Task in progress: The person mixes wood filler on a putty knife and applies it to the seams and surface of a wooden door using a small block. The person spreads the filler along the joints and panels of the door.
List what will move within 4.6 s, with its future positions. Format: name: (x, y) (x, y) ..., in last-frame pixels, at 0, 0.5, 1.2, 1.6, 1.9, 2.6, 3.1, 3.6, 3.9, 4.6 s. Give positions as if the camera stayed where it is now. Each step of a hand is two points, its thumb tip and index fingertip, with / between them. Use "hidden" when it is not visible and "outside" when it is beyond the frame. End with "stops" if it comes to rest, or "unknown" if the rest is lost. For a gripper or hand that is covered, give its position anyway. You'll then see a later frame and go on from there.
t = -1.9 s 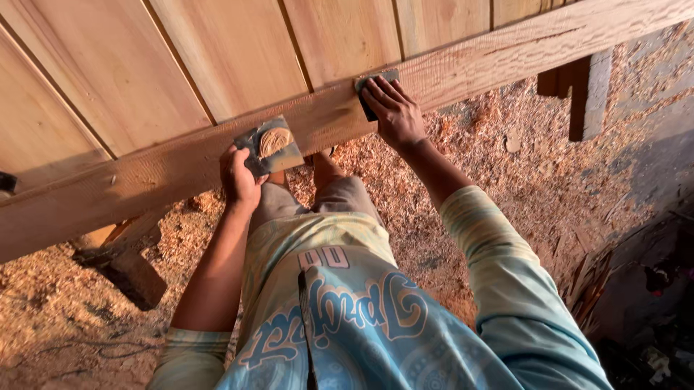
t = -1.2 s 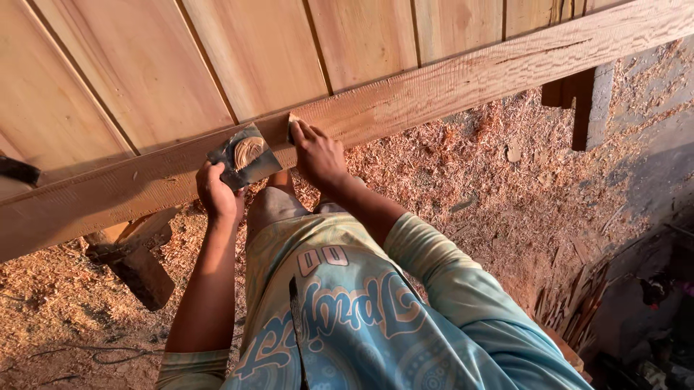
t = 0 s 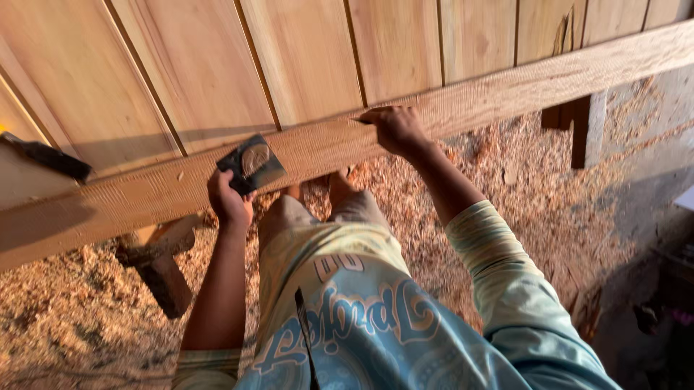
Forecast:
dark square plate with mound of filler: (252, 165) (279, 155) (467, 117) (552, 121) (545, 72) (489, 92) (517, 87) (543, 95) (510, 103) (538, 71)
small dark flat spreader: (369, 118) (375, 106) (505, 164) (597, 153) (568, 95) (545, 99) (582, 78) (610, 69) (515, 78) (636, 73)
left hand: (229, 175)/(235, 166) (255, 160)/(258, 155) (443, 113)/(449, 119) (546, 104)/(547, 111) (533, 63)/(536, 66) (472, 91)/(474, 95) (500, 89)/(503, 93) (530, 96)/(533, 99) (496, 104)/(500, 102) (521, 72)/(525, 73)
right hand: (380, 121)/(359, 123) (378, 105)/(368, 106) (501, 168)/(503, 148) (602, 153)/(590, 149) (578, 94)/(561, 88) (548, 98)/(532, 94) (576, 90)/(573, 75) (614, 75)/(604, 66) (516, 97)/(520, 83) (637, 85)/(650, 59)

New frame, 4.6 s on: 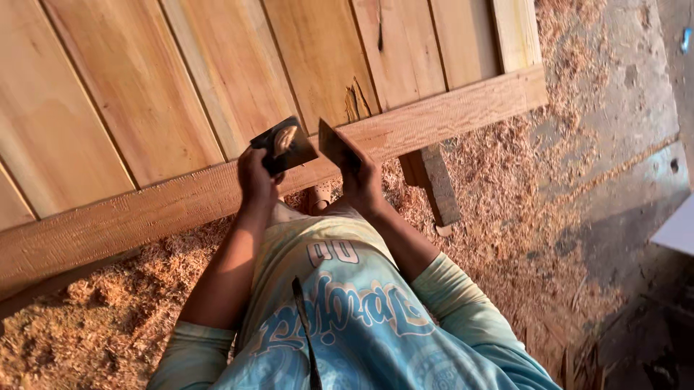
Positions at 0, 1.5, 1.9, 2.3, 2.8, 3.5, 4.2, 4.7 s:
dark square plate with mound of filler: (284, 146) (1, 222) outside outside outside (13, 252) outside outside
small dark flat spreader: (336, 147) outside outside outside outside outside outside outside
left hand: (262, 150)/(268, 150) outside outside outside outside (3, 271)/(6, 263) outside outside
right hand: (348, 158)/(341, 134) outside outside outside outside outside outside outside

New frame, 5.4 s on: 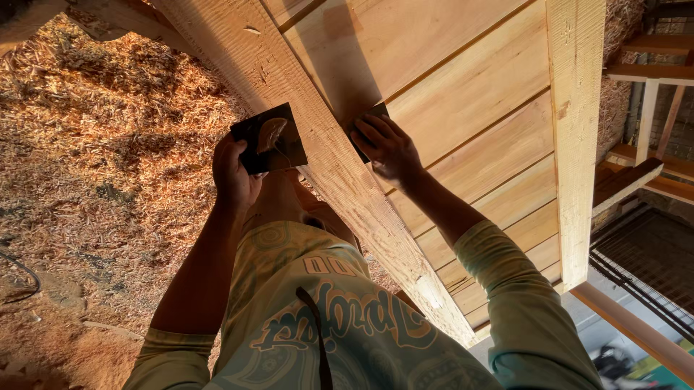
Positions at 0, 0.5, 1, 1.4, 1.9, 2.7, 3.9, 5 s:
dark square plate with mound of filler: (270, 140) (275, 146) (371, 144) (421, 155) (431, 144) (379, 91) (395, 135) (415, 152)
small dark flat spreader: (369, 130) (367, 127) (429, 176) (452, 216) (463, 227) (506, 73) (541, 136) (562, 128)
left hand: (243, 142)/(251, 142) (249, 150)/(257, 151) (348, 140)/(352, 145) (399, 146)/(408, 148) (415, 134)/(419, 136) (361, 78)/(366, 75) (384, 122)/(390, 121) (406, 141)/(413, 138)
right hand: (369, 145)/(353, 128) (372, 137)/(353, 130) (437, 188)/(442, 163) (449, 224)/(451, 207) (473, 233)/(463, 219) (518, 87)/(508, 68) (541, 136)/(543, 119) (582, 132)/(585, 114)

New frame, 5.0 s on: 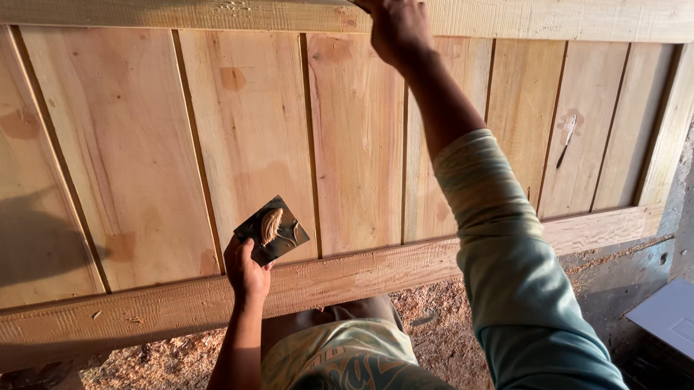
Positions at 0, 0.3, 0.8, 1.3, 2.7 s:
dark square plate with mound of filler: (272, 230) (304, 230) (307, 225) (297, 224) (243, 264)
small dark flat spreader: (367, 25) (372, 12) outside hidden (337, 228)
left hand: (249, 239)/(255, 226) (281, 236)/(286, 226) (285, 232)/(292, 223) (274, 234)/(279, 228) (219, 274)/(228, 259)
right hand: (382, 3)/outside (387, 18)/(364, 11) outside unknown

